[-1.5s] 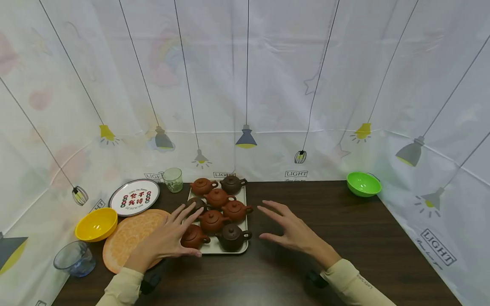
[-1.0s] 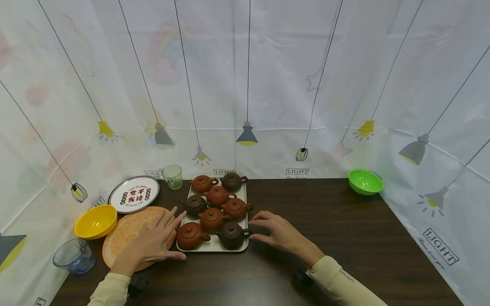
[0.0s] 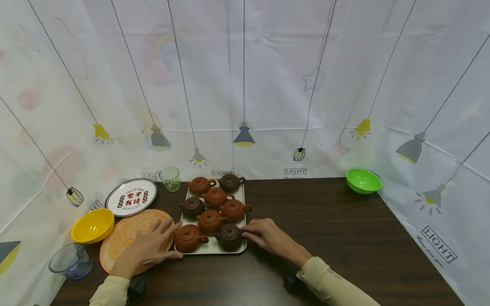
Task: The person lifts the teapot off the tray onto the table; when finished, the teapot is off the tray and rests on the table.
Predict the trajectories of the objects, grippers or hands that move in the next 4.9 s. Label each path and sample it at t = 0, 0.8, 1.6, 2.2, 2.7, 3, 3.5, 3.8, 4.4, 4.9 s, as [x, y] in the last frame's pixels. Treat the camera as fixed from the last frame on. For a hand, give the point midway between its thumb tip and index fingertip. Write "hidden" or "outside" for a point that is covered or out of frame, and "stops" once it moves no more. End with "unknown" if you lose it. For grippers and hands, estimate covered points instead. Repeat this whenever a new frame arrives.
dark brown clay teapot: [229, 236] [241, 213] [259, 183] stops
right hand: [249, 231] [262, 206] [277, 180] [275, 181] [275, 181] [277, 174] [241, 184] [219, 203] [208, 233] [208, 237]

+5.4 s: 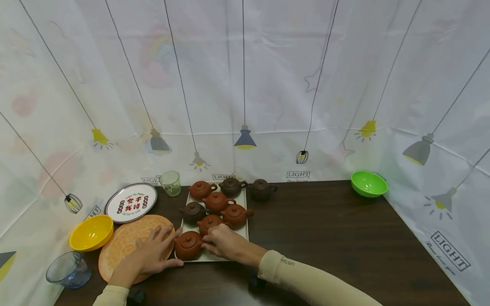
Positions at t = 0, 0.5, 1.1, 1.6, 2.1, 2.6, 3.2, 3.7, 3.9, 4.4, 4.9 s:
red clay teapot: [188, 246] [199, 234] [251, 202] [288, 193] stops
right hand: [213, 244] [225, 230] [274, 198] [310, 189] [313, 191] [311, 189] [309, 190] [294, 188] [277, 192] [246, 211] [233, 226]

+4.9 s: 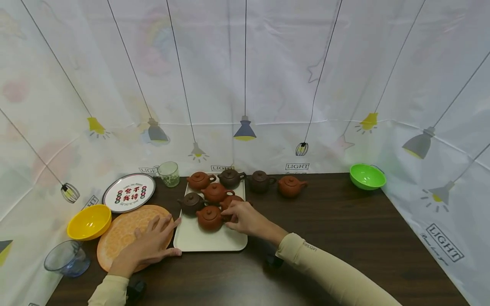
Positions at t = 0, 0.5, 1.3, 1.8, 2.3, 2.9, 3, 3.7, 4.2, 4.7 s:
red clay teapot: [210, 218] [210, 218] [210, 225] [238, 209] [288, 189] [328, 177] [328, 177] [318, 182] stops
right hand: [232, 218] [231, 217] [234, 220] [263, 207] [310, 192] [347, 181] [347, 182] [336, 185] [336, 186] [339, 168]

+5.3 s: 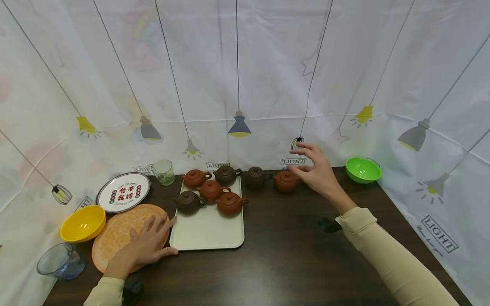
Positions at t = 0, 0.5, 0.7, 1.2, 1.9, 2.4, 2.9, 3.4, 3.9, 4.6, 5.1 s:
red clay teapot: [230, 204] [230, 204] [230, 204] [229, 204] [232, 202] [253, 197] stops
right hand: [296, 160] [256, 194] [251, 196] [249, 198] [253, 196] [272, 192] [274, 193] [273, 193] [263, 185] [219, 193] [208, 201]

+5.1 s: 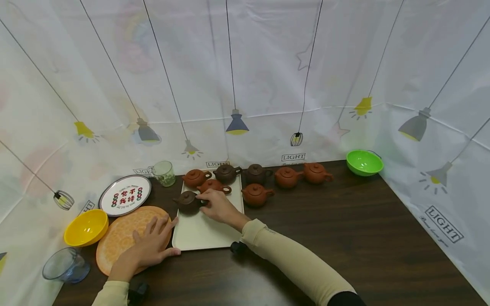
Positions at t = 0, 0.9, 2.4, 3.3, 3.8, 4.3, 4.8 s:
dark brown clay teapot: [188, 202] [190, 203] [265, 183] [289, 194] stops
right hand: [209, 200] [209, 200] [287, 178] [310, 190] [309, 192] [310, 193] [300, 178]

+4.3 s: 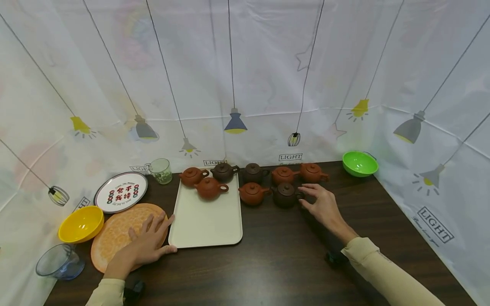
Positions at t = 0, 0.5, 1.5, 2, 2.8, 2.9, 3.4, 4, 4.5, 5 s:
red clay teapot: [209, 189] [209, 189] [209, 189] [209, 190] [208, 192] [208, 190] [245, 176] [311, 176] [317, 191] [318, 193]
right hand: [306, 192] [297, 178] [226, 190] [229, 189] [229, 192] [230, 191] [268, 179] [333, 180] [339, 192] [341, 194]

